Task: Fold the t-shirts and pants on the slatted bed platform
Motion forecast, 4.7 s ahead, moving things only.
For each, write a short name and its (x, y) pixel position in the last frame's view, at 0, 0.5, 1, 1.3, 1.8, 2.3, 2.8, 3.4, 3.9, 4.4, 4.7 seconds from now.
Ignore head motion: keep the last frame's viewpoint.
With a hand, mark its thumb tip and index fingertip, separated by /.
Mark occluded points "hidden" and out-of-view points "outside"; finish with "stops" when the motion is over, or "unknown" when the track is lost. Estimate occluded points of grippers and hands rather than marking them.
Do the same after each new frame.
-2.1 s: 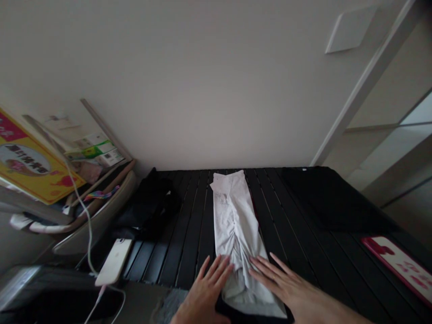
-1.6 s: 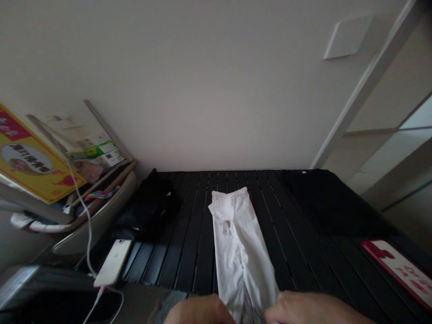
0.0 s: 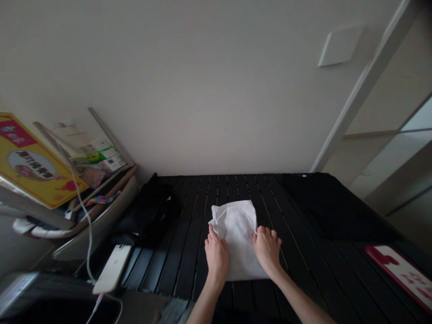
white t-shirt: (238, 240) (274, 237) (337, 207) (332, 211) stops
black t-shirt with small white chest logo: (148, 211) (148, 211) (148, 211) (148, 211) (148, 211) (152, 209) (215, 230) (238, 242) (245, 245) (250, 214) (240, 224)
left hand: (220, 242)/(212, 225) (264, 237)/(256, 218) (302, 223)/(290, 203) (271, 240)/(270, 223) (179, 211)/(175, 202) (151, 210)/(153, 211) (199, 185)/(203, 183) (220, 239)/(227, 219) (220, 246)/(226, 233) (219, 233)/(219, 224) (212, 238)/(211, 227)
right hand: (259, 234)/(258, 235) (287, 219)/(278, 215) (309, 202)/(309, 187) (286, 224)/(286, 213) (285, 225)/(286, 213) (285, 225)/(286, 213) (286, 225)/(286, 213) (282, 226)/(282, 218) (269, 245)/(258, 229) (257, 186)/(253, 168) (265, 212)/(267, 206)

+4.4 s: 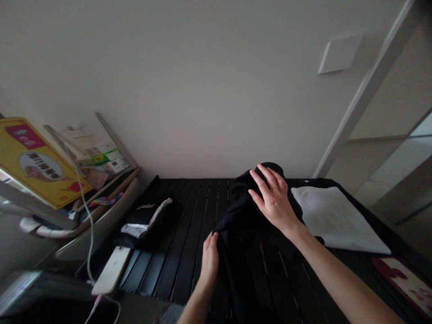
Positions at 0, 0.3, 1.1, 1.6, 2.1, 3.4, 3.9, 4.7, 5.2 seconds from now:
black t-shirt with small white chest logo: (248, 221) (239, 229) (238, 221) (238, 223) (235, 226) (236, 224) (238, 222) (233, 236) (243, 249)
left hand: (218, 238)/(218, 229) (210, 243)/(210, 232) (211, 201)/(207, 194) (207, 195)/(207, 188) (209, 201)/(203, 194) (212, 187)/(208, 182) (231, 221)/(237, 221) (206, 259)/(196, 258) (179, 289)/(183, 267)
right hand: (256, 192)/(252, 174) (265, 219)/(267, 212) (288, 222)/(279, 220) (276, 205)/(266, 195) (261, 198)/(262, 189) (262, 195)/(267, 188) (262, 193)/(265, 187) (271, 285)/(252, 272) (338, 277)/(327, 279)

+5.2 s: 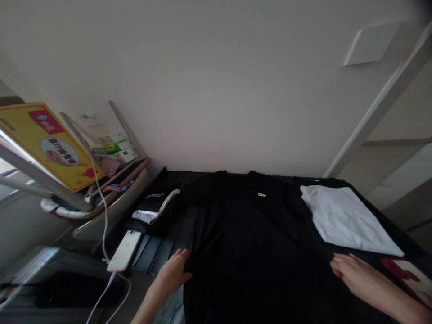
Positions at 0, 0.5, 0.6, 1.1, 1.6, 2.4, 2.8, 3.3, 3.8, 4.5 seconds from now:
black t-shirt with small white chest logo: (250, 238) (247, 240) (246, 240) (245, 241) (253, 240) (256, 232) (264, 232) (267, 227) (258, 224) (262, 226)
left hand: (188, 271)/(191, 252) (194, 247)/(195, 230) (187, 244)/(189, 229) (187, 268)/(181, 247) (217, 298)/(221, 262) (206, 190)/(198, 186) (242, 182)/(239, 171) (245, 204)/(250, 201) (240, 213)/(235, 200) (246, 246)/(243, 224)
right hand: (344, 271)/(332, 273) (293, 279)/(288, 253) (298, 281)/(293, 255) (282, 271)/(278, 251) (223, 272)/(216, 251) (236, 272)/(229, 257) (234, 289)/(231, 255) (258, 241)/(253, 227) (239, 191)/(245, 184) (256, 192)/(261, 184)

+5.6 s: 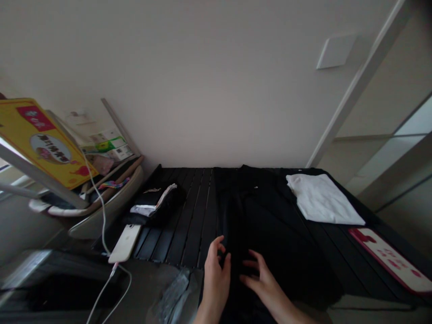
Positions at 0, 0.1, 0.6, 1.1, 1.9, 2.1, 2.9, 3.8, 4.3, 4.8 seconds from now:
black t-shirt with small white chest logo: (263, 229) (264, 231) (264, 233) (264, 232) (264, 225) (259, 224) (237, 217) hidden hidden (238, 215)
left hand: (224, 255)/(223, 240) (224, 258)/(222, 241) (237, 290)/(214, 257) (228, 310)/(243, 297) (241, 242)/(241, 223) (241, 241)/(240, 223) (243, 243)/(238, 222) (242, 243)/(238, 221) (238, 243)/(239, 222) (243, 242)/(239, 221)
right hand: (244, 275)/(248, 252) (245, 272)/(247, 255) (235, 268)/(237, 235) (274, 291)/(262, 276) (285, 185)/(289, 185) unknown

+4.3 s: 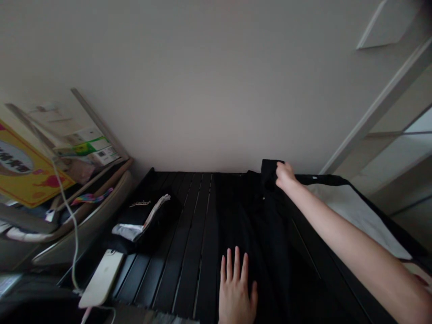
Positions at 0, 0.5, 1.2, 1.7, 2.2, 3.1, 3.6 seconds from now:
black t-shirt with small white chest logo: hidden (245, 238) (249, 250) (256, 253) (255, 258) (260, 282) (271, 309)
left hand: (247, 283)/(248, 255) (254, 284)/(248, 255) (235, 227)/(238, 218) (229, 206)/(233, 199) (222, 219)/(225, 205) outside/(267, 306) outside

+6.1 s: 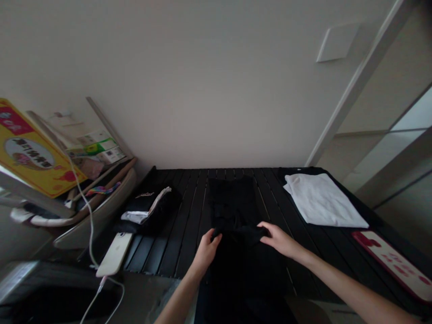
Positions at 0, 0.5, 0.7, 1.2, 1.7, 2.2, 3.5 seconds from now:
black t-shirt with small white chest logo: (240, 234) (236, 211) (235, 212) (235, 211) (269, 203) (337, 192) (330, 193)
left hand: (223, 235)/(220, 229) (216, 184)/(210, 173) (225, 201)/(224, 192) (216, 206)/(210, 197) (266, 200)/(259, 187) (271, 221)/(276, 207) (225, 220)/(230, 212)
right hand: (261, 239)/(254, 231) (246, 178)/(253, 168) (242, 197)/(243, 189) (250, 199)/(255, 200) (283, 184)/(278, 183) (278, 196)/(279, 186) (288, 179)/(294, 172)

